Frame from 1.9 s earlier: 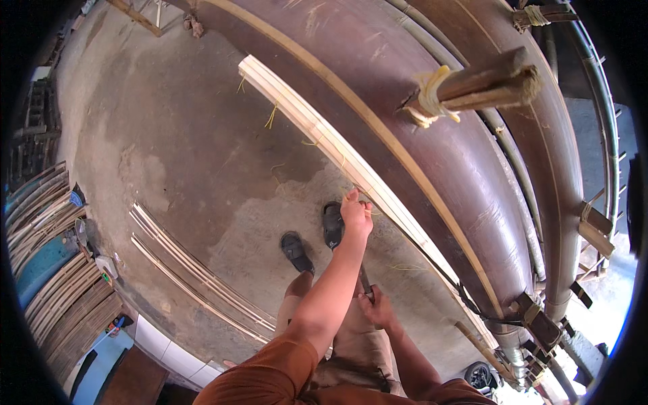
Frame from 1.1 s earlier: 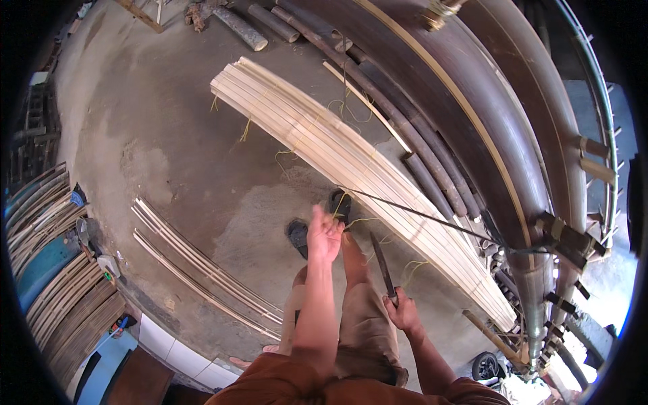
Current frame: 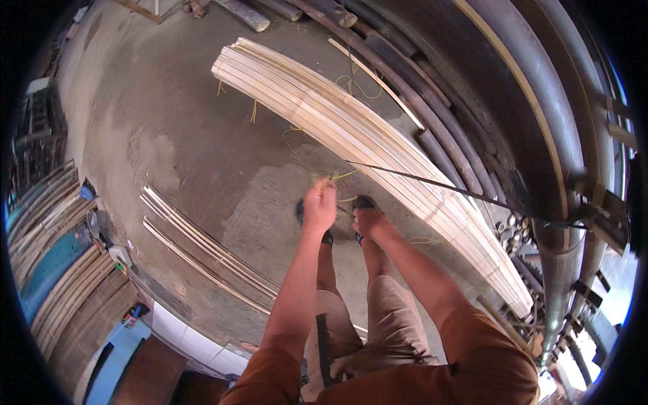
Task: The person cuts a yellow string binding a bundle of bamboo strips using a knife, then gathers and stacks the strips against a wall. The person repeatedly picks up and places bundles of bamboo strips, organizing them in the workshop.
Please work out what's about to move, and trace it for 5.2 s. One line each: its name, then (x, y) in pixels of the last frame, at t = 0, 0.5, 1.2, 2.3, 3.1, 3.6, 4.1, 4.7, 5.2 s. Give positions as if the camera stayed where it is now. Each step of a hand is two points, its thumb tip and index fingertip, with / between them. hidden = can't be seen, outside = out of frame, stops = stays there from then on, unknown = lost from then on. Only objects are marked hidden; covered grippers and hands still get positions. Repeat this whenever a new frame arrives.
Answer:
long dark knife: (344, 211) (408, 263) (418, 243) (436, 268) (432, 268) (417, 249) (450, 296) (444, 304) (452, 302)
bunch of yellow string pieces: (329, 181) (417, 180) (388, 215) (433, 211) (412, 255) (415, 247) (462, 237) (452, 257) (477, 258)
left hand: (330, 185)/(333, 191) (410, 171)/(417, 172) (391, 222)/(389, 228) (433, 212)/(432, 201) (414, 259)/(414, 257) (417, 254)/(417, 254) (461, 232)/(463, 229) (457, 253)/(457, 253) (486, 250)/(482, 249)
right hand: (354, 221)/(358, 210) (409, 281)/(417, 278) (423, 272)/(430, 266) (432, 297)/(436, 294) (439, 292)/(444, 283) (424, 265)/(429, 258) (449, 317)/(452, 315) (447, 323)/(449, 319) (451, 324)/(453, 322)

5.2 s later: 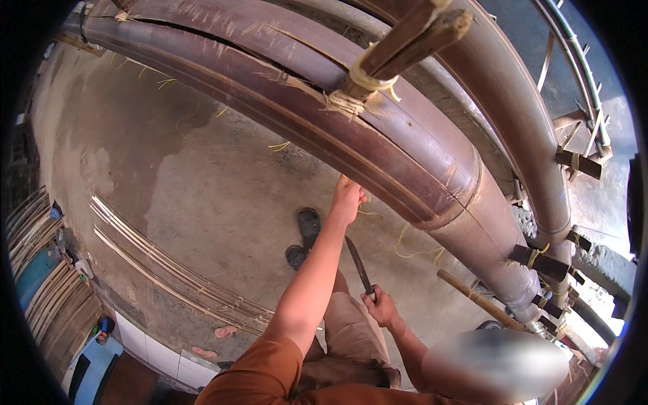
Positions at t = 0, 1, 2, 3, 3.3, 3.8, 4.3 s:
long dark knife: (359, 266) (324, 234) (395, 279) (385, 275) (422, 290) (407, 269) (406, 291)
bunch of yellow string pieces: (353, 187) (315, 229) (372, 215) (381, 239) (415, 228) (399, 260) (381, 284)
left hand: (362, 173)/(360, 175) (314, 234)/(314, 233) (376, 211)/(379, 209) (382, 245)/(384, 246) (416, 227)/(420, 227) (395, 266)/(391, 265) (382, 288)/(385, 289)
right hand: (364, 296)/(371, 295) (334, 251)/(341, 243) (398, 306)/(402, 303) (388, 290)/(395, 287) (422, 311)/(426, 311) (416, 287)/(420, 282) (409, 308)/(412, 304)

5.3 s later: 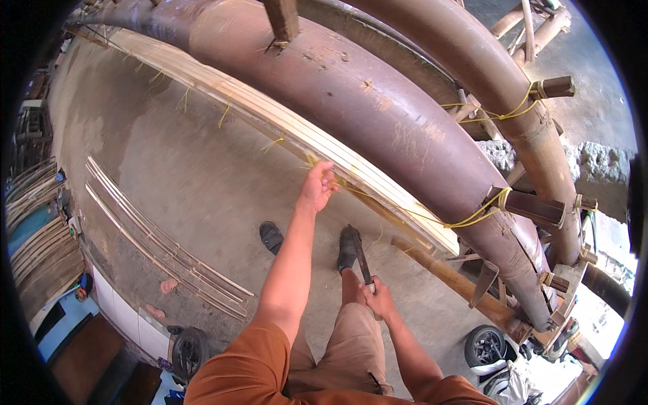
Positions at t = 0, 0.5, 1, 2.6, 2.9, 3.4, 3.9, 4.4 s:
long dark knife: (362, 261) (362, 261) (357, 265) (383, 278) (392, 278) (403, 278) (373, 237) (394, 297)
bunch of yellow string pieces: (319, 170) (330, 178) (303, 197) hidden (365, 218) (369, 231) (370, 234) (406, 235)
left hand: (329, 165)/(327, 172) (348, 176)/(347, 189) (318, 197)/(316, 210) (372, 174)/(380, 170) (368, 211)/(377, 214) (372, 231)/(375, 239) (375, 240)/(371, 240) (411, 234)/(416, 233)
right hand: (361, 286)/(369, 284) (364, 287)/(372, 285) (361, 289)/(369, 284) (384, 304)/(388, 304) (393, 305)/(398, 301) (402, 308)/(409, 305) (384, 257)/(391, 250) (399, 318)/(405, 315)

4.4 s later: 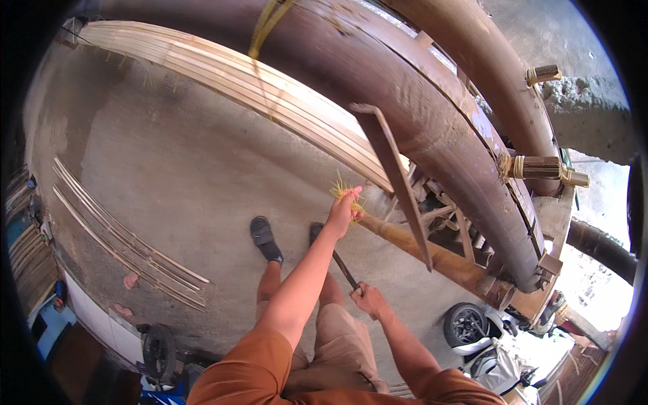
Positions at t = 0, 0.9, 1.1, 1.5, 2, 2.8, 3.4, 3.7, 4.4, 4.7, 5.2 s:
long dark knife: (344, 269) (367, 250) (351, 249) (335, 245) (331, 258) (111, 202) hidden (38, 172) (49, 141) hidden hidden
bunch of yellow string pieces: (345, 194) (325, 223) (323, 233) (271, 222) (221, 326) (164, 244) (114, 253) (110, 250) (67, 233) (58, 235) (37, 210)
left hand: (350, 193)/(357, 192) (337, 233)/(335, 235) (331, 244)/(325, 246) (284, 242)/(286, 244) (215, 350)/(217, 348) (109, 307)/(115, 301) (41, 288)/(44, 282) (42, 271)/(44, 270) (21, 242)/(23, 240) unknown
right hand: (352, 293)/(359, 289) (375, 283)/(384, 276) (365, 276)/(374, 268) (346, 265)/(353, 261) (344, 293)/(349, 272) (151, 256)/(137, 216) (22, 172)/(23, 164) (41, 164)/(40, 159) (50, 147)/(53, 146) unknown

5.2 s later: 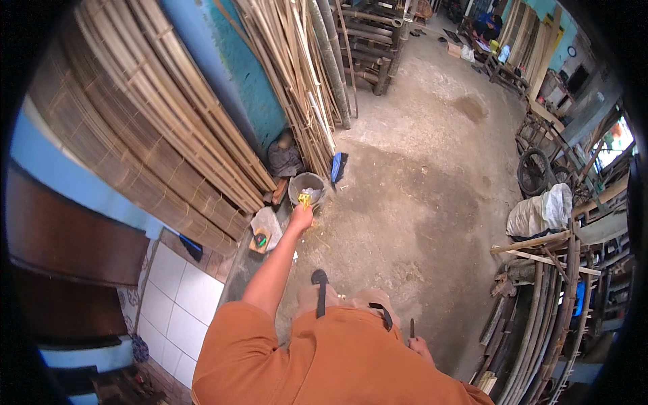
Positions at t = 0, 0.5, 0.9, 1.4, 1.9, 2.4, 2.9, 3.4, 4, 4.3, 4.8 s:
long dark knife: (412, 330) (404, 244) (365, 134) (311, 177) (273, 210) (283, 220) hidden hidden hidden hidden hidden
left hand: (310, 206)/(307, 204) (275, 200)/(272, 202) (315, 310)/(319, 308) (424, 280)/(424, 280) (430, 227)/(432, 225) (401, 259)/(404, 255) (514, 392)/outside unknown
right hand: (409, 335)/(414, 334) (405, 247)/(409, 249) (374, 144)/(376, 147) (311, 203)/(314, 201) (289, 212)/(285, 205) (308, 220)/(306, 220) (334, 259)/(334, 257) (350, 331)/(350, 328) outside outside outside

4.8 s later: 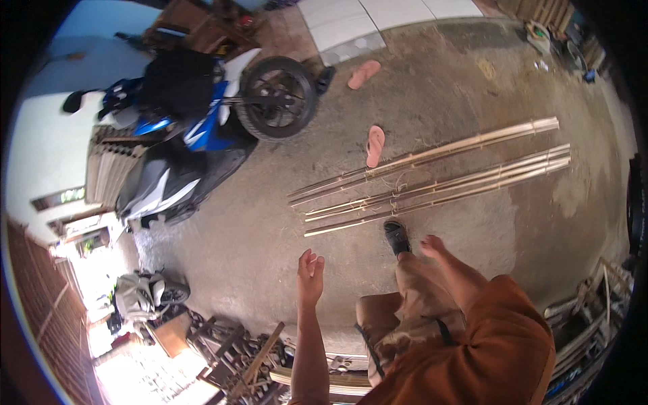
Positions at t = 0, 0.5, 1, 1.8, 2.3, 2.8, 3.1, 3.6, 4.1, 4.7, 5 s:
bunch of long thin bamboo strips: (435, 177) (435, 177) (398, 196) (405, 212) (395, 229) (397, 235) (409, 245) (447, 261) (487, 262) (566, 241) (574, 227)
left hand: (321, 262)/(311, 255) (344, 190)/(331, 181) (349, 226)/(342, 208) (313, 262)/(307, 240) (303, 283)/(300, 264) (312, 261)/(306, 232) (356, 274)/(353, 272) (342, 296)/(338, 286) (385, 293)/(384, 275) (547, 270)/(541, 263) (549, 242)/(545, 237)
right hand: (420, 243)/(423, 245) (408, 207)/(412, 216) (397, 191)/(400, 204) (420, 209)/(410, 200) (416, 230)/(400, 217) (388, 236)/(384, 230) (387, 245)/(378, 238) (403, 237)/(391, 234) (458, 259)/(448, 261) (564, 251)/(558, 240) (514, 278)/(510, 278)

